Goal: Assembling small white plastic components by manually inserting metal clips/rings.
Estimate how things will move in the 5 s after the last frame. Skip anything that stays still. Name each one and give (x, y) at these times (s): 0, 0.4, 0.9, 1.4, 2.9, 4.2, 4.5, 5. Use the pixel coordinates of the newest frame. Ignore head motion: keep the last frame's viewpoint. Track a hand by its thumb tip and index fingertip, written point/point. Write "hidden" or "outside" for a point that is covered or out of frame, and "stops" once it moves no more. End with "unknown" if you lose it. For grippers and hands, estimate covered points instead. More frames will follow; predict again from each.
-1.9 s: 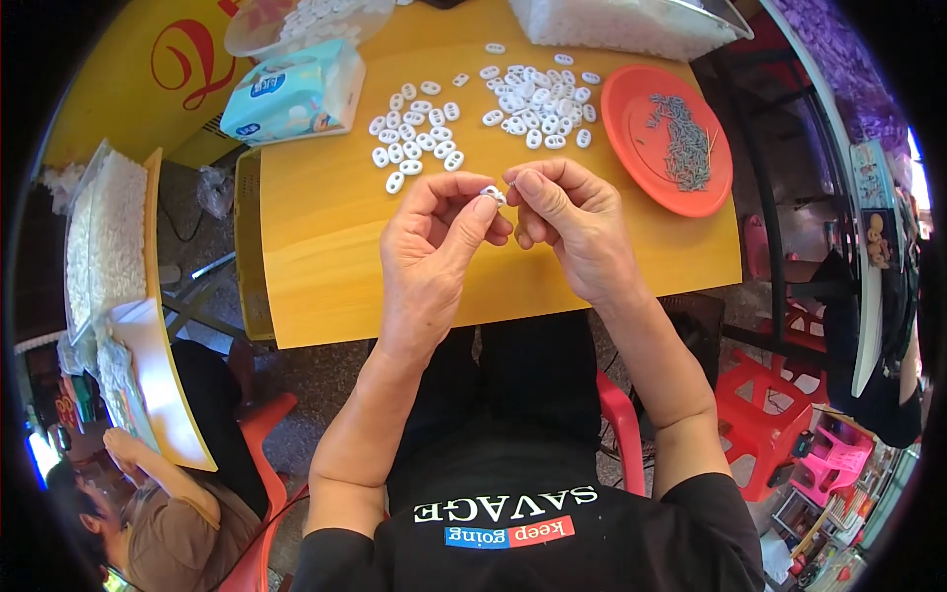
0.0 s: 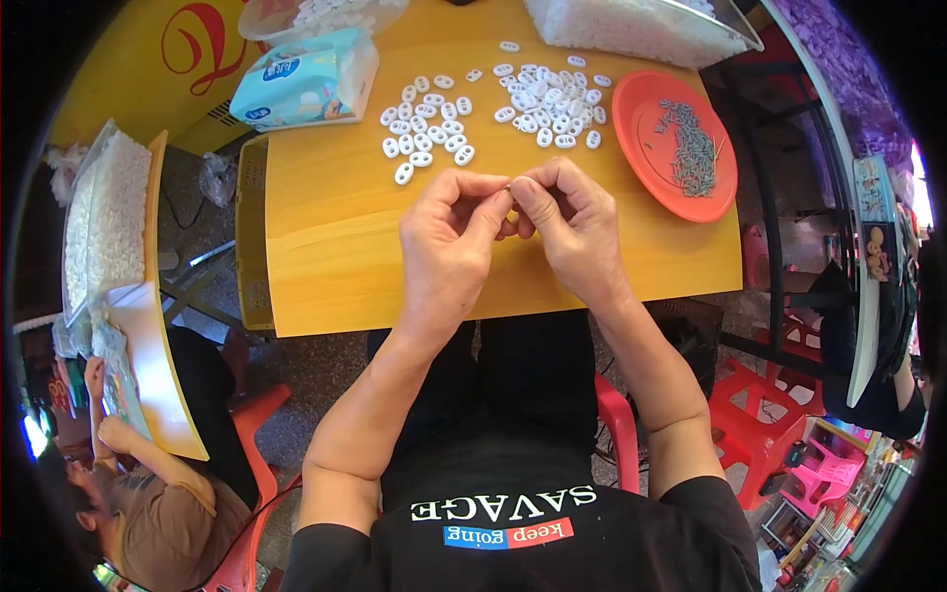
small white two-hole plastic insert: (507, 188) (507, 184) (509, 195) (497, 198) (479, 185) (486, 189) hidden hidden
white oval plastic shell: hidden hidden hidden hidden (509, 176) (490, 183) (493, 185) (444, 245)
tiny metal spring: hidden (519, 182) (514, 195) hidden (489, 184) hidden hidden hidden
left hand: (507, 193)/(506, 188) (503, 186)/(503, 176) (504, 198)/(503, 188) (492, 204)/(492, 196) (476, 190)/(475, 180) (482, 190)/(483, 182) (464, 195)/(485, 178) (414, 250)/(482, 214)
right hand: (518, 184)/(519, 195) (536, 179)/(534, 181) (522, 194)/(524, 195) (508, 198)/(507, 201) (522, 173)/(510, 159) (506, 186)/(495, 175) (513, 179)/(505, 141) (462, 242)/(462, 147)

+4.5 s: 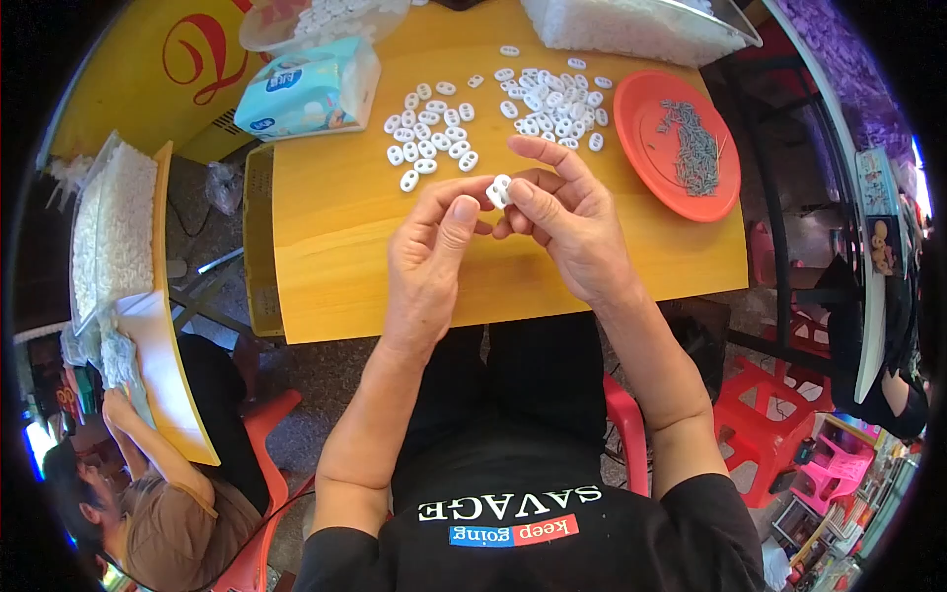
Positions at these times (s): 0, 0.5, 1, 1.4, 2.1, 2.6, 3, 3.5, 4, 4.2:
white oval plastic shell: (500, 191) (453, 252) (418, 259) (241, 241) (264, 249) hidden hidden hidden hidden hidden
small white two-hole plastic insert: (475, 81) (475, 81) (475, 81) (475, 81) hidden hidden hidden hidden (488, 190) (479, 189)
left hand: (472, 201)/(492, 184) (424, 257)/(490, 220) (399, 271)/(452, 247) (254, 231)/(249, 212) (270, 243)/(264, 232) (258, 239)/(242, 221) (459, 200)/(471, 155) (506, 192)/(509, 171) (488, 190)/(487, 182) (477, 188)/(479, 180)
right hand: (519, 184)/(510, 147) (471, 249)/(468, 154) (439, 265)/(440, 171) (547, 108)/(545, 102) (478, 81)/(472, 77) (463, 88)/(469, 84) (474, 99)/(478, 95) (525, 167)/(512, 156) (664, 161)/(721, 123) (603, 166)/(612, 126)

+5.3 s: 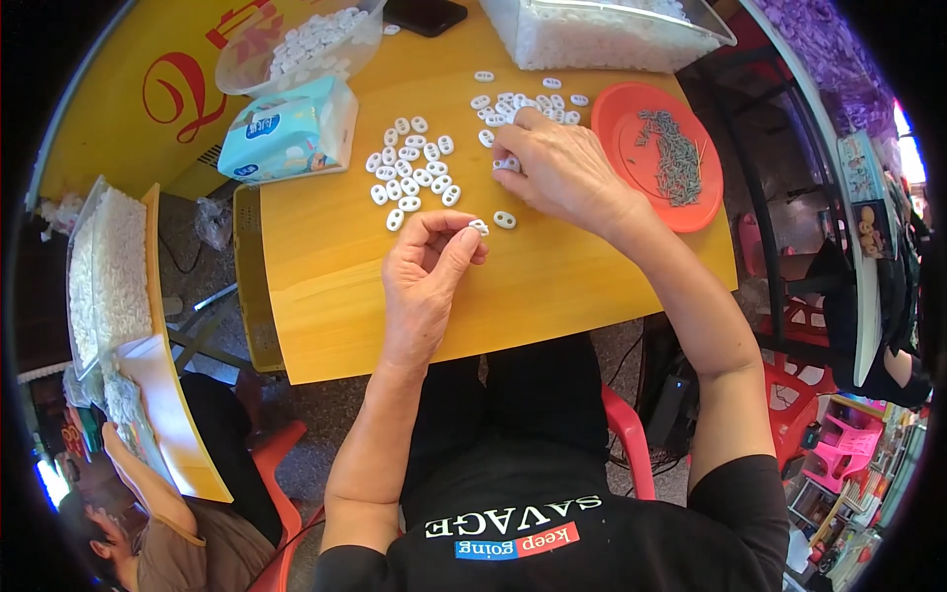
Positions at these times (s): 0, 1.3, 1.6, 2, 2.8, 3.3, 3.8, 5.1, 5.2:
small white two-hole plastic insert: hidden (465, 229) (463, 230) (465, 229) (465, 233) (498, 242) hidden hidden hidden
tiny metal spring: hidden hidden hidden hidden (674, 135) (668, 143) (651, 145) (668, 154) (669, 154)
right hand: (506, 164)/(513, 152) (684, 154)/(682, 145) (646, 162)/(649, 159) (652, 149)/(653, 142) (690, 137)/(679, 131) (683, 146)/(669, 137) (669, 147)/(654, 133) (684, 156)/(682, 119) (684, 155)/(685, 118)

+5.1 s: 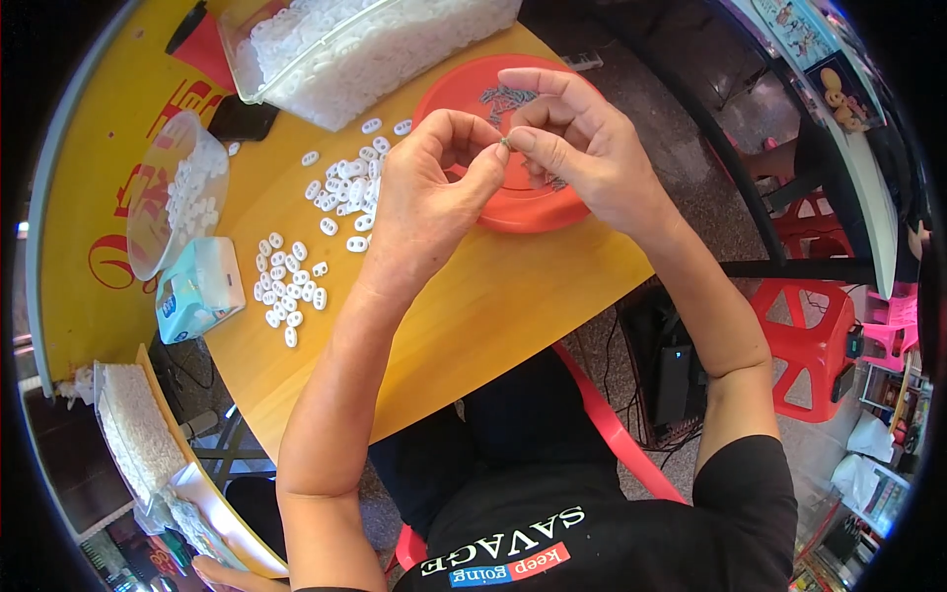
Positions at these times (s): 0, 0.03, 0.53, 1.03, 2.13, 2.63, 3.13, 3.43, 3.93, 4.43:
small white two-hole plastic insert: hidden hidden hidden hidden (377, 326) (377, 326) (377, 326) (380, 322) (352, 326) (357, 324)
tiny metal spring: (505, 142) (505, 142) (501, 131) (500, 130) (489, 113) (449, 198) (416, 278) (425, 289) (389, 314) hidden
left hand: (502, 148)/(492, 148) (501, 148)/(492, 147) (499, 137)/(496, 130) (497, 136)/(493, 130) (489, 125)/(489, 110) (356, 187)/(389, 179) (369, 324)/(362, 317) (384, 327)/(375, 320) (346, 329)/(357, 315) (345, 328)/(357, 305)
right hand: (521, 135)/(504, 87) (520, 134)/(504, 85) (519, 130)/(514, 71) (515, 129)/(516, 65) (510, 119)/(490, 72) (418, 179)/(389, 150) (426, 274)/(417, 258) (435, 287)/(417, 259) (398, 309)/(381, 295) (390, 316)/(370, 311)

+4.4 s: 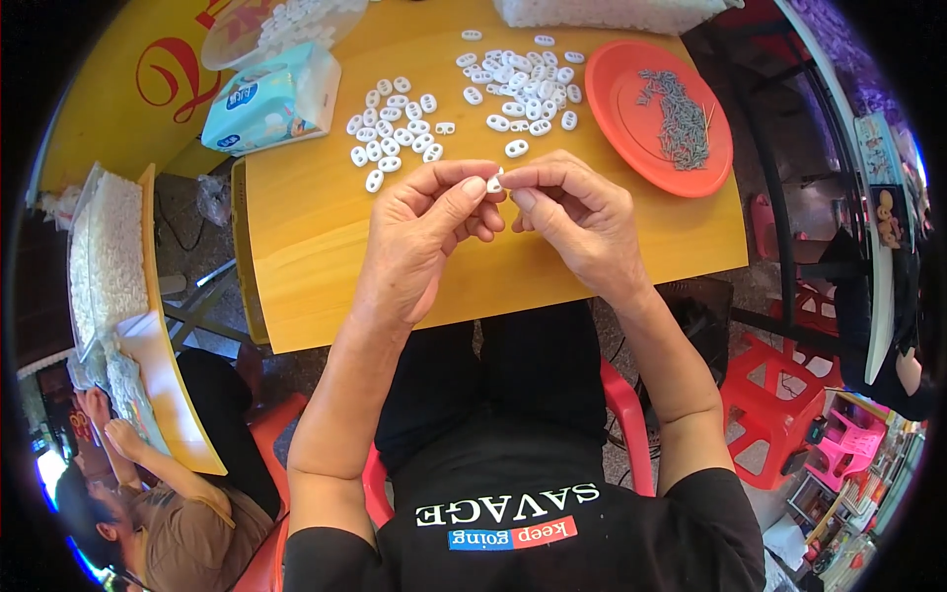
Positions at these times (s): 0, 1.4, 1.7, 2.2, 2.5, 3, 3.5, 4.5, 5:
small white two-hole plastic insert: (494, 184) (474, 213) (488, 194) (492, 188) (493, 185) (499, 186) (498, 182) (497, 179) (483, 187)
left hand: (480, 182)/(493, 170) (462, 214)/(459, 202) (472, 201)/(471, 191) (481, 184)/(487, 181) (486, 178)/(494, 172) (489, 181)/(494, 168) (489, 180)/(493, 169) (490, 184)/(488, 174) (472, 187)/(476, 183)
right hand: (524, 194)/(507, 181) (585, 152)/(569, 136) (515, 200)/(503, 186) (513, 194)/(499, 179) (529, 178)/(514, 156) (528, 180)/(513, 155) (527, 177)/(516, 151) (509, 178)/(501, 135) (501, 186)/(494, 148)

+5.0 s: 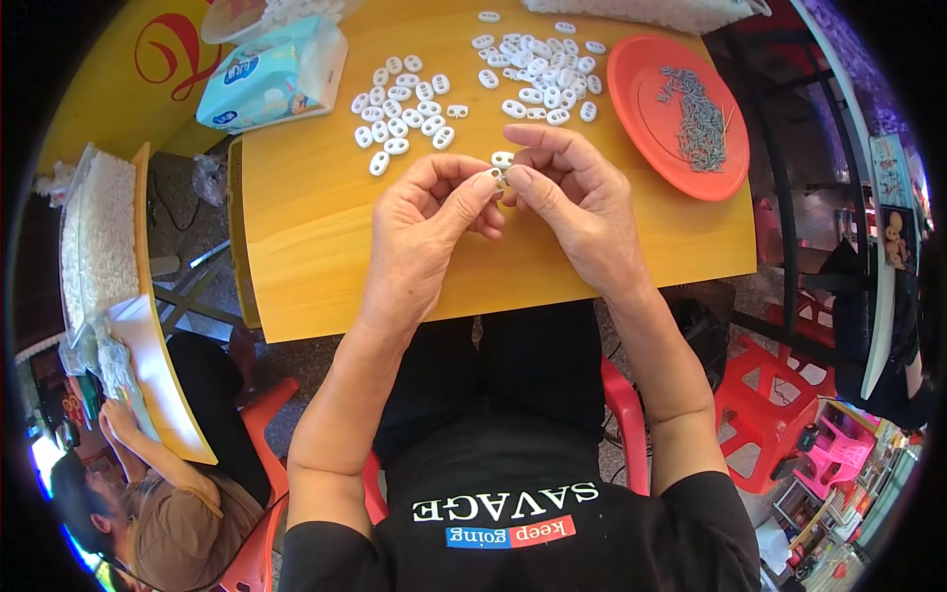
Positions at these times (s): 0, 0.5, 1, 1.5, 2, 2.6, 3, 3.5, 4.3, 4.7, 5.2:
small white two-hole plastic insert: (497, 176) (500, 179) (503, 180) (506, 181) (499, 187) (500, 194) (489, 202) (446, 192) (480, 194) stops
white oval plastic shell: (503, 158) (503, 158) (503, 158) (503, 158) (503, 158) (503, 158) (503, 158) (489, 161) (508, 174) stops
tiny metal spring: hidden (509, 181) (512, 183) hidden hidden hidden (501, 206) (458, 188) (493, 189) stops
right hand: (517, 176)/(510, 136) (521, 185)/(521, 162) (524, 182)/(533, 166) (523, 183)/(529, 135) (516, 189)/(511, 149) (516, 195)/(515, 148) (523, 190)/(512, 158) (504, 160)/(504, 148) (526, 180)/(511, 154) (530, 179)/(519, 150) (529, 186)/(513, 157)

